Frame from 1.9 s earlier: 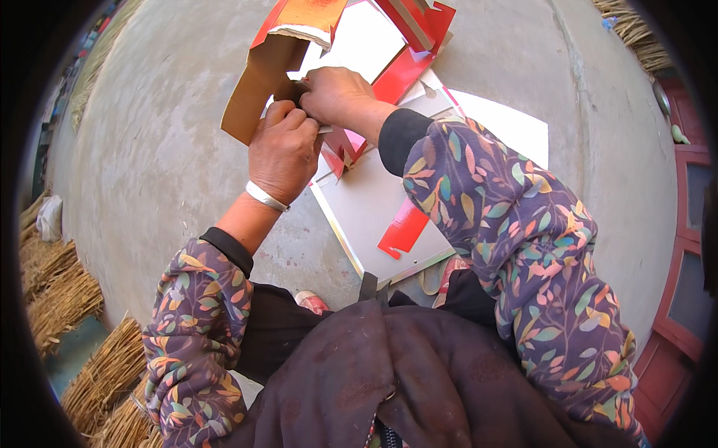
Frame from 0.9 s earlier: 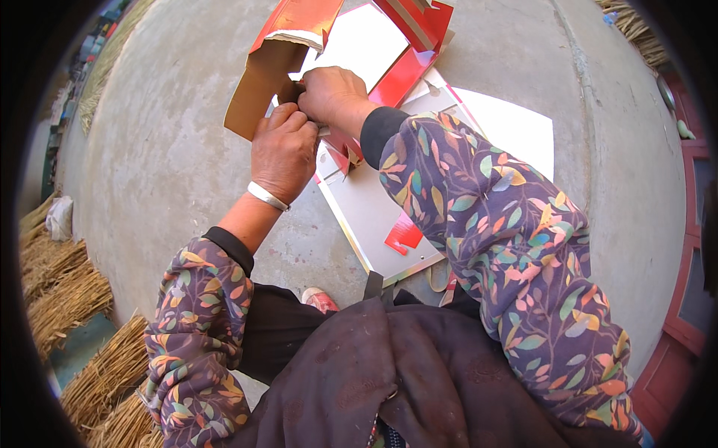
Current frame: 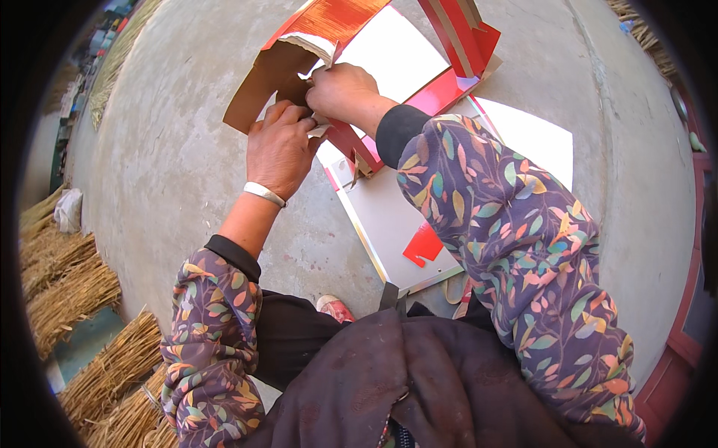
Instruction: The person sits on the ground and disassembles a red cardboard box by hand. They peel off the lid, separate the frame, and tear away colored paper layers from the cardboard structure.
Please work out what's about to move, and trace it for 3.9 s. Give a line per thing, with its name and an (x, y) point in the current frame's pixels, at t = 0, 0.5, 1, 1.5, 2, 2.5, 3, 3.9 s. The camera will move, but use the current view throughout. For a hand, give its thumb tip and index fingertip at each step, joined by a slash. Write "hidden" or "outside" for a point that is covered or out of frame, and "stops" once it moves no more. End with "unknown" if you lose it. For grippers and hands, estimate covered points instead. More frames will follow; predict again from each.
red cardboard box frame: (359, 56) (353, 54) (354, 49) (359, 49) (362, 47) (350, 45) (351, 40) (371, 36)
left hand: (315, 137)/(314, 124) (312, 145)/(307, 138) (303, 135)/(317, 132) (310, 139)/(319, 138) (309, 139)/(317, 136) (309, 138)/(315, 137) (315, 139)/(320, 137) (330, 105)/(302, 104)
right hand: (318, 97)/(319, 93) (313, 99)/(317, 98) (319, 91)/(323, 88) (322, 91)/(324, 87) (319, 88)/(322, 86) (311, 89)/(314, 86) (314, 87)/(315, 85) (322, 77)/(328, 71)

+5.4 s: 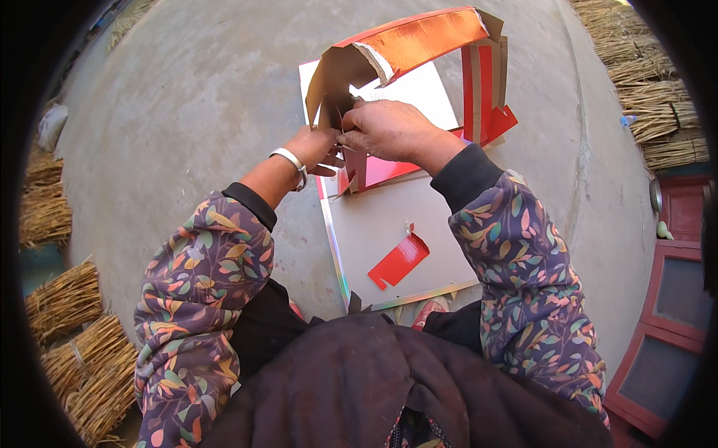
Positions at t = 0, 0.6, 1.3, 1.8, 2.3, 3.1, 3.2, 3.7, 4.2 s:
red cardboard box frame: (406, 87) (411, 88) (422, 89) (431, 89) (429, 92) (422, 118) (434, 114) (457, 73) (465, 63)
left hand: (344, 132)/(344, 138) (344, 120)/(345, 125) (354, 126)/(352, 150) (371, 119)/(362, 143) (380, 126)/(367, 143) (383, 91)/(405, 61) (396, 82)/(419, 51) (478, 168)/(453, 41) (395, 142)/(401, 81)
right hand: (347, 141)/(355, 138) (346, 142)/(359, 141) (371, 130)/(365, 103) (393, 125)/(395, 97) (382, 129)/(388, 100) (422, 88)/(413, 91) (431, 76)/(422, 81) outside outside

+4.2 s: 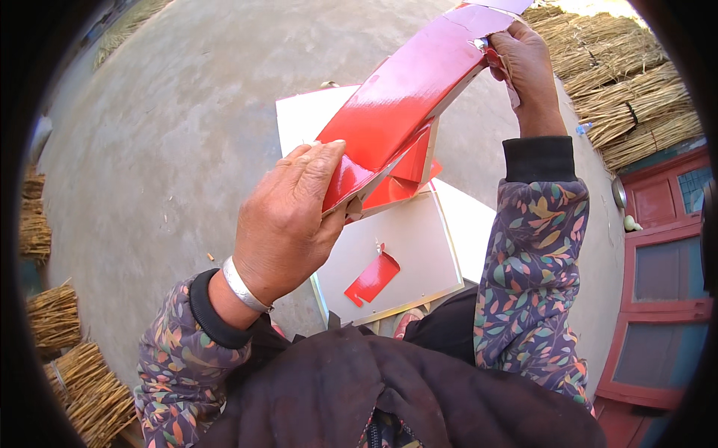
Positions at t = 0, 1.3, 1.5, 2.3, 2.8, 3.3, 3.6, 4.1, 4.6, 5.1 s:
red cardboard box frame: (404, 112) (339, 90) (340, 91) (333, 92) (329, 96) (360, 141) (360, 156) (333, 155) (314, 162) (319, 162)
left hand: (335, 200)/(336, 145) (292, 128)/(289, 121) (298, 137)/(295, 129) (294, 124)/(282, 117) (288, 127)/(287, 119) (300, 174)/(296, 172) (311, 198)/(315, 208) (331, 212)/(335, 220) (351, 221)/(351, 233) (353, 222)/(361, 235)
right hand: (486, 23)/(479, 22) (328, 114)/(322, 116) (293, 133)/(301, 124) (329, 158)/(337, 136) (325, 161)/(341, 136) (326, 195)/(345, 174) (339, 211)/(352, 189) (352, 203)/(363, 184) (356, 202)/(360, 180) (363, 199)/(359, 168)

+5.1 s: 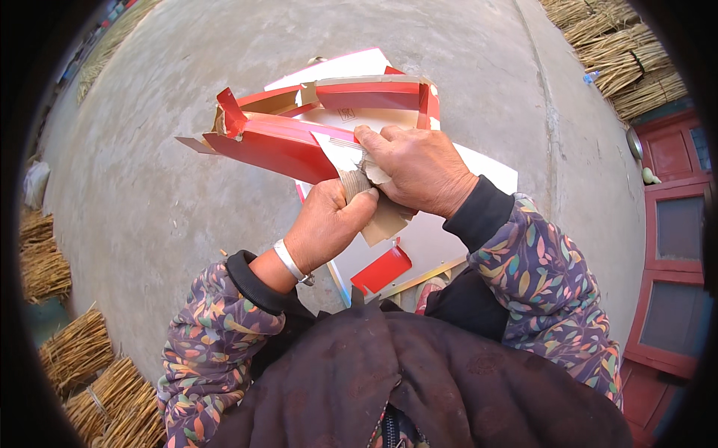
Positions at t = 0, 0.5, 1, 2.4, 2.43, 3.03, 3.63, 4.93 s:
red cardboard box frame: (325, 137) (321, 145) (324, 152) (320, 161) (321, 159) (357, 167) (371, 168) (388, 182)
left hand: (371, 193)/(381, 206) (360, 201)/(362, 219) (346, 210)/(350, 222) (308, 197)/(280, 179) (306, 196)/(279, 177) (343, 233)/(321, 194) (339, 220)/(330, 198) (340, 200)/(325, 194)
right hand: (377, 169)/(369, 137) (362, 173)/(364, 160) (349, 182)/(351, 171) (349, 208)/(338, 182) (349, 207)/(336, 178) (347, 204)/(353, 192) (347, 215)/(351, 201) (354, 235)/(356, 208)

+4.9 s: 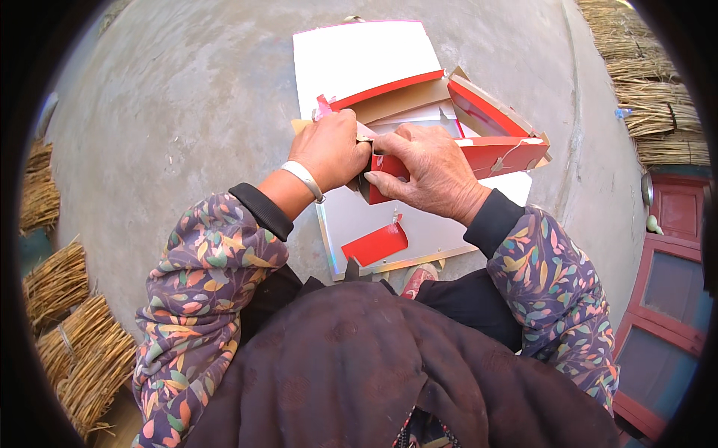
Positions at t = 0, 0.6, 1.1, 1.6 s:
red cardboard box frame: (421, 132) (437, 101) (459, 93) (363, 14)
left hand: (364, 141)/(347, 134) (368, 112)/(364, 94) (359, 96)/(362, 87) (292, 55)/(294, 55)
right hand: (373, 176)/(382, 148) (377, 147)/(385, 140) (387, 144)/(389, 140) (408, 121)/(408, 82)

